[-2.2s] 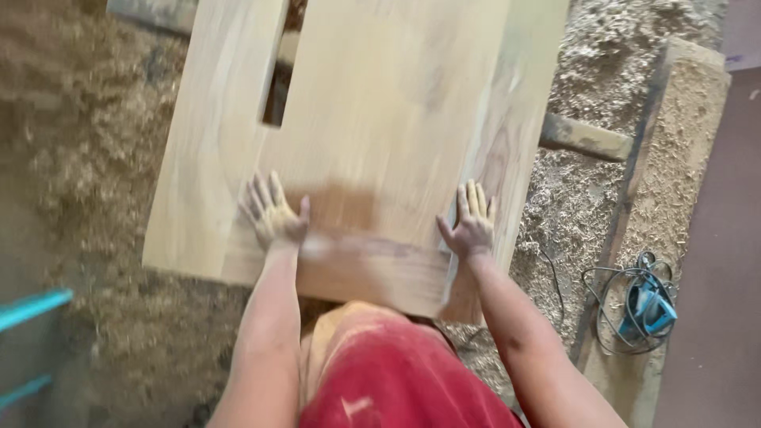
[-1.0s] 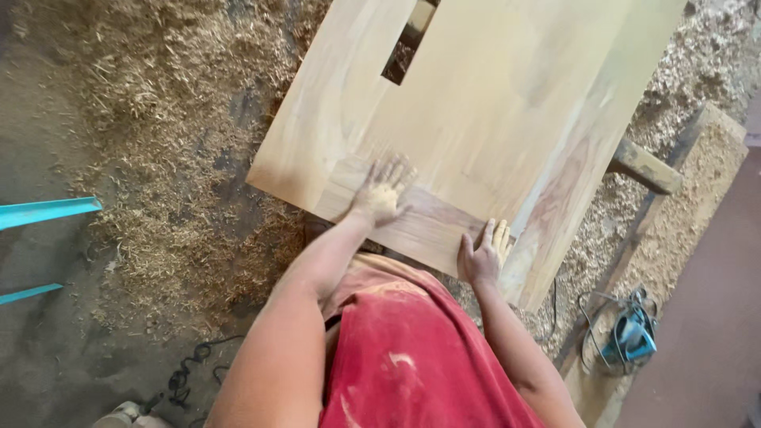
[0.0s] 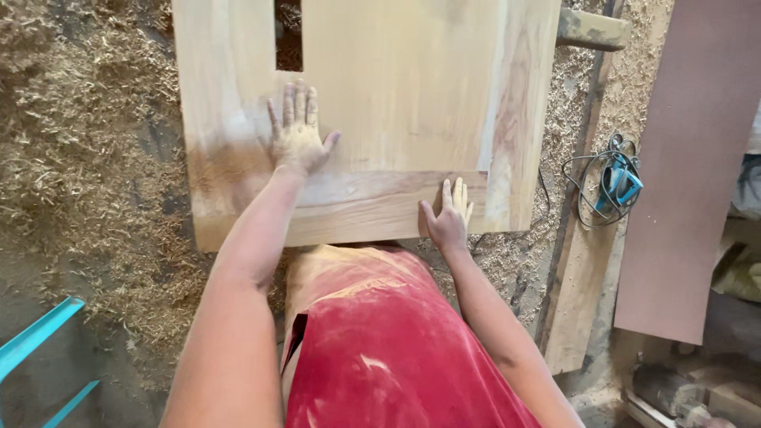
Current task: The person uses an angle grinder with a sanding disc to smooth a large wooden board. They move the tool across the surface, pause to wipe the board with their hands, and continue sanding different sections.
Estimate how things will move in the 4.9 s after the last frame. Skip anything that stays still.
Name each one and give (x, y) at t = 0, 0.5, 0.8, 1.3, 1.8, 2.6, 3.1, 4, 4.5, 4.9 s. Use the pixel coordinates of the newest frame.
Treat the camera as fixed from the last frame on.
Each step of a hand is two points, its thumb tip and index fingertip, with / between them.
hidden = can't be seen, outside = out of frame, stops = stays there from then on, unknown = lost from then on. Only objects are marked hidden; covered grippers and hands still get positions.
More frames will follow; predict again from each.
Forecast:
left hand: (338, 134)/(309, 88) (477, 150)/(473, 106) (446, 126)/(438, 92) (294, 118)/(259, 75) (262, 137)/(211, 107) (258, 140)/(208, 105) (263, 143)/(214, 110) (254, 147)/(206, 109) (258, 140)/(209, 105) (251, 153)/(203, 116)
right hand: (422, 203)/(450, 180) (474, 200)/(503, 184) (464, 179)/(494, 160) (393, 147)/(430, 119) (293, 131)/(304, 82) (439, 99)/(480, 95) (308, 71)/(342, 35) (353, 60)/(401, 31) (345, 89)/(379, 53) (416, 39)/(450, 17)

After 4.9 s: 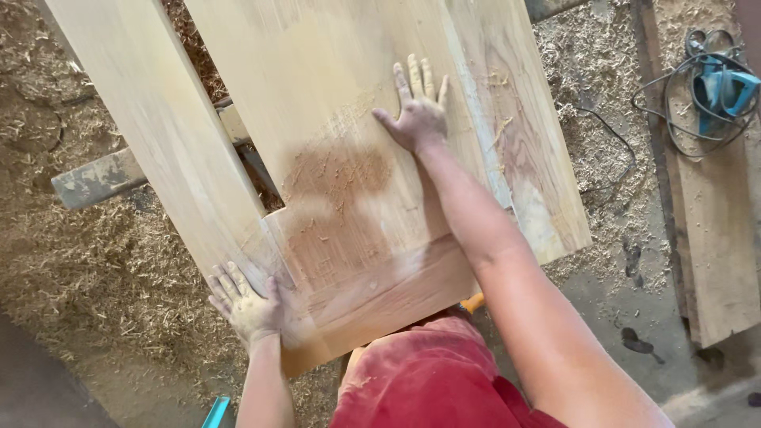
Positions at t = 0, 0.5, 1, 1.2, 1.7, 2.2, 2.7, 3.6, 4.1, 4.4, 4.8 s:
left hand: (274, 276)/(225, 264) (270, 279)/(224, 265) (270, 279)/(226, 265) (271, 276)/(225, 263) (268, 250)/(217, 238) (289, 291)/(282, 262) (352, 384)/(341, 352) outside outside outside outside/(164, 416)
right hand: (371, 108)/(398, 63) (325, 154)/(344, 113) (347, 81)/(374, 52) (305, 154)/(319, 106) (334, 266)/(340, 231) (361, 425)/(318, 340) (323, 381)/(317, 350) outside/(411, 412) outside (333, 423)/(346, 420) (307, 421)/(319, 405)

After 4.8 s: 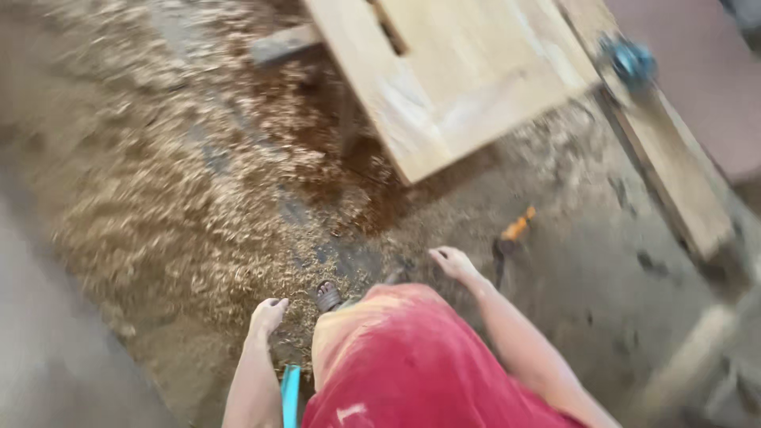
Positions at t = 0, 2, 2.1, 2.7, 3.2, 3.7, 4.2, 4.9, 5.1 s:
orange angle grinder with sanding disc: (514, 229) (514, 241) (517, 239) (523, 264) (530, 239) (484, 248) (457, 242) (409, 252) (399, 250)
right hand: (429, 254)/(431, 253) (501, 250)/(511, 244) (506, 249)/(513, 243) (613, 246)/(561, 225) (547, 250)/(545, 227) (494, 237)/(482, 235) (465, 228)/(459, 229) (426, 230)/(411, 229) (418, 227)/(403, 223)

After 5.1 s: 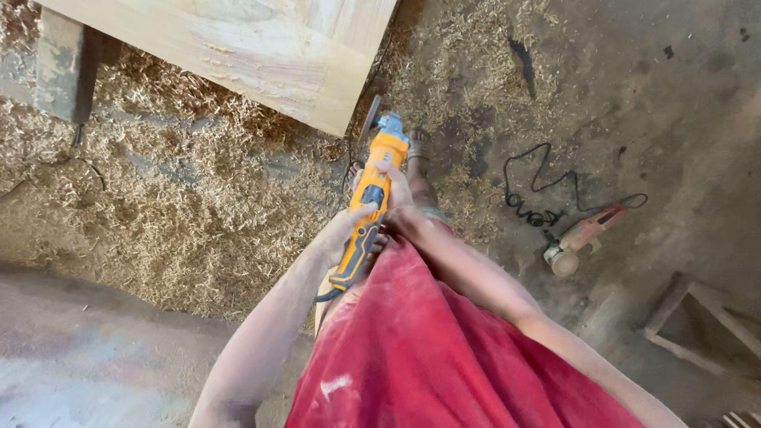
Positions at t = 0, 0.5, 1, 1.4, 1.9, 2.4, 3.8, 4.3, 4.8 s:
orange angle grinder with sanding disc: (375, 194) (361, 196) (389, 128) (380, 150) (355, 202) (363, 179) (415, 57) (397, 101) (418, 41)
left hand: (372, 205)/(379, 217) (369, 192)/(365, 199) (398, 119)/(391, 134) (386, 140)/(382, 151) (363, 194)/(362, 205) (371, 170)/(370, 185) (430, 31)/(424, 65) (409, 77)/(407, 106) (436, 12)/(433, 50)
right hand: (377, 160)/(360, 164) (365, 158)/(351, 162) (395, 86)/(378, 92) (383, 109)/(362, 121) (359, 162)/(342, 170) (366, 136)/(346, 150) (422, 11)/(402, 25) (402, 52)/(385, 63) outside/(404, 9)

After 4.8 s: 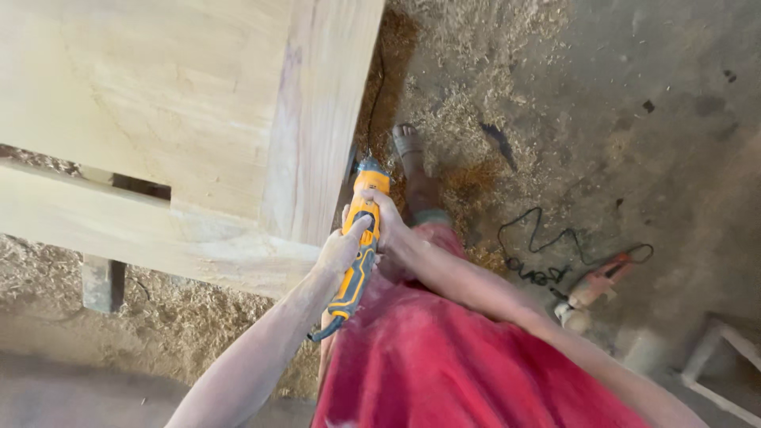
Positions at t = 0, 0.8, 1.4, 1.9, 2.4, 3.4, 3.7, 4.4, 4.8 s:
orange angle grinder with sanding disc: (361, 229) (388, 135) (399, 90) (410, 45) (409, 45) (409, 45) (394, 107) (393, 118) (380, 170)
left hand: (368, 217)/(373, 237) (396, 112)/(399, 141) (409, 61)/(411, 95) (423, 14)/(424, 55) (425, 13)/(426, 51) (421, 14)/(422, 51) (405, 73)/(408, 107) (403, 86)/(406, 117) (387, 149)/(391, 176)
right hand: (362, 188)/(350, 195) (388, 97)/(373, 110) (401, 44)/(383, 59) outside/(394, 12) outside/(398, 14) outside/(396, 14) (395, 66)/(378, 80) (394, 75)/(379, 89) (382, 133)/(366, 145)

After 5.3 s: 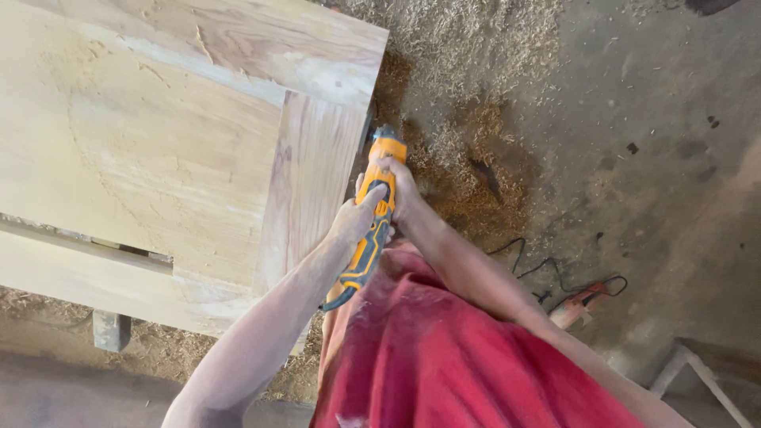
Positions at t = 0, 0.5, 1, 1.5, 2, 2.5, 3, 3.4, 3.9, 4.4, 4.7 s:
orange angle grinder with sanding disc: (376, 200) (375, 210) (353, 288) (358, 276) (355, 289) (334, 357) (325, 392) (334, 357) (394, 316) (386, 307) (368, 320)
left hand: (382, 187)/(387, 210) (381, 201)/(386, 218) (357, 283)/(363, 295) (361, 272)/(365, 285) (357, 287)/(359, 296) (337, 354)/(342, 359) (327, 391)/(332, 390) (335, 365)/(342, 364) (411, 340)/(394, 315) (418, 323)/(393, 303) (401, 319)/(376, 307)
right hand: (380, 159)/(365, 166) (380, 171)/(367, 178) (358, 248)/(345, 256) (362, 237)/(348, 246) (360, 251)/(345, 263) (337, 322)/(324, 335) (327, 355)/(317, 355) (337, 326)/(327, 333) (381, 306)/(382, 289) (375, 319)/(369, 305) (364, 338)/(353, 322)

